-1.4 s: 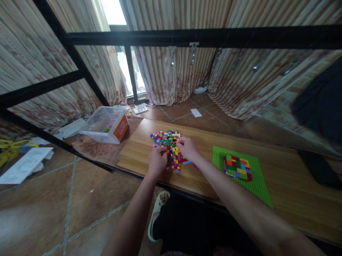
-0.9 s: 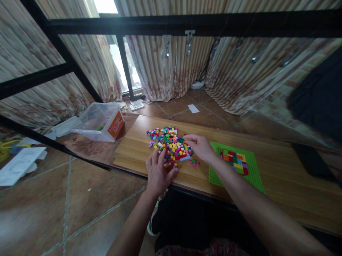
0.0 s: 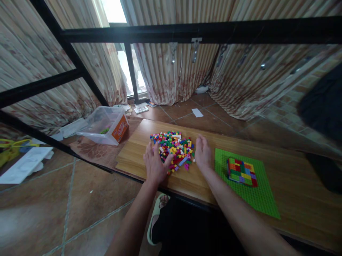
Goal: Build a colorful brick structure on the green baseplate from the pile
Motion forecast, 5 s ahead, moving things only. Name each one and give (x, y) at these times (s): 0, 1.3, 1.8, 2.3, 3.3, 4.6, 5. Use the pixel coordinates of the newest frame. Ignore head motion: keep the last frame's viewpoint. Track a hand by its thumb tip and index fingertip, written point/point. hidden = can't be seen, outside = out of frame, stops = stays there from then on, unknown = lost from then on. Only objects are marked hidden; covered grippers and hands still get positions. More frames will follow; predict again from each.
left hand: (170, 155)/(157, 143) (154, 134)/(157, 132) (155, 138)/(156, 136) (149, 138)/(153, 136) (151, 138)/(155, 137) (148, 138)/(150, 139) (143, 149)/(145, 146)
right hand: (199, 140)/(197, 135) (172, 132)/(168, 132) (168, 135)/(166, 137) (178, 133)/(175, 133) (169, 140)/(168, 139) (269, 192)/(262, 185) (216, 187)/(210, 183)

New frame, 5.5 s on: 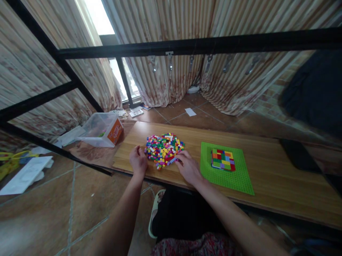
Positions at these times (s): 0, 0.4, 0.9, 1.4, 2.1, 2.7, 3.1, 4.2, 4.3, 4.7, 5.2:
long light blue brick: (173, 161) hidden hidden hidden (225, 151) (223, 149) stops
right hand: (177, 162)/(173, 160) (172, 162)/(171, 162) (172, 162)/(171, 161) (174, 160)/(173, 160) (227, 151)/(223, 148) (224, 151)/(221, 148) (220, 153)/(220, 150) stops

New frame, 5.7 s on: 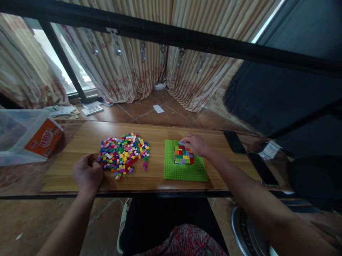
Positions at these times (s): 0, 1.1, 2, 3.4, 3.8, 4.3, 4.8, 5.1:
long red brick: (131, 163) (131, 163) (131, 163) (131, 163) (144, 161) (161, 159) (183, 150) (183, 149)
right hand: (184, 145)/(180, 145) (184, 149)/(181, 148) (182, 150)/(179, 151) (143, 153)/(140, 154) (132, 165)/(131, 166) (163, 160)/(160, 160) (185, 149)/(183, 151) (185, 150)/(184, 149)

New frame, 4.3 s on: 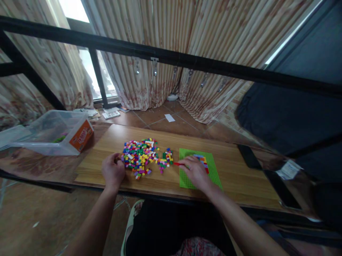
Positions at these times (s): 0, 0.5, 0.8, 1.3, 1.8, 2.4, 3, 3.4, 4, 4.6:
long red brick: (178, 164) (198, 158) stops
right hand: (180, 165)/(177, 165) (200, 158)/(198, 159) (199, 158)/(199, 158) (198, 157)/(198, 154) (197, 154)/(195, 156) (201, 151)/(197, 154) (163, 144)/(160, 145) (151, 142)/(149, 144) (152, 144)/(152, 145) (154, 145)/(154, 146)

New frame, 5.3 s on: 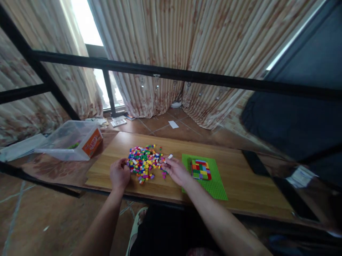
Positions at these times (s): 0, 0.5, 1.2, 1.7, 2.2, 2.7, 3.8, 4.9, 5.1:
long white brick: (170, 157) (179, 185) (224, 215) (207, 176) (203, 176) stops
left hand: (125, 165)/(127, 161) (155, 180)/(153, 174) (188, 194)/(182, 193) (161, 165)/(160, 163) (196, 175)/(198, 172) (201, 175)/(202, 176) (194, 180)/(198, 171) (164, 181)/(166, 180) (164, 181)/(165, 179)
right hand: (164, 160)/(164, 160) (174, 190)/(174, 190) (227, 217)/(219, 208) (212, 176)/(210, 175) (208, 176)/(207, 175) (209, 176)/(207, 175) (219, 164)/(214, 164) (171, 164)/(167, 160) (167, 164)/(164, 160)

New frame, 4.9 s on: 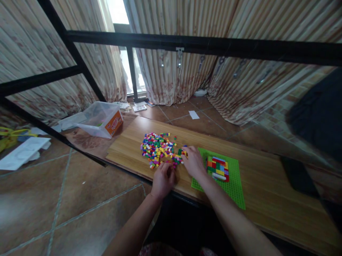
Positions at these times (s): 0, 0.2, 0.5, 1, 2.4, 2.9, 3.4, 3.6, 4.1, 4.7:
dark green brick: (181, 152) (180, 152) (179, 151) (182, 150) (219, 165) (215, 166) (219, 165) stops
right hand: (183, 155)/(180, 150) (179, 154)/(177, 150) (178, 154)/(177, 149) (181, 154)/(180, 146) (221, 166)/(216, 162) (220, 167)/(215, 165) (224, 161)/(223, 159) (226, 155)/(223, 153) (219, 158)/(215, 157) (218, 158)/(214, 158)

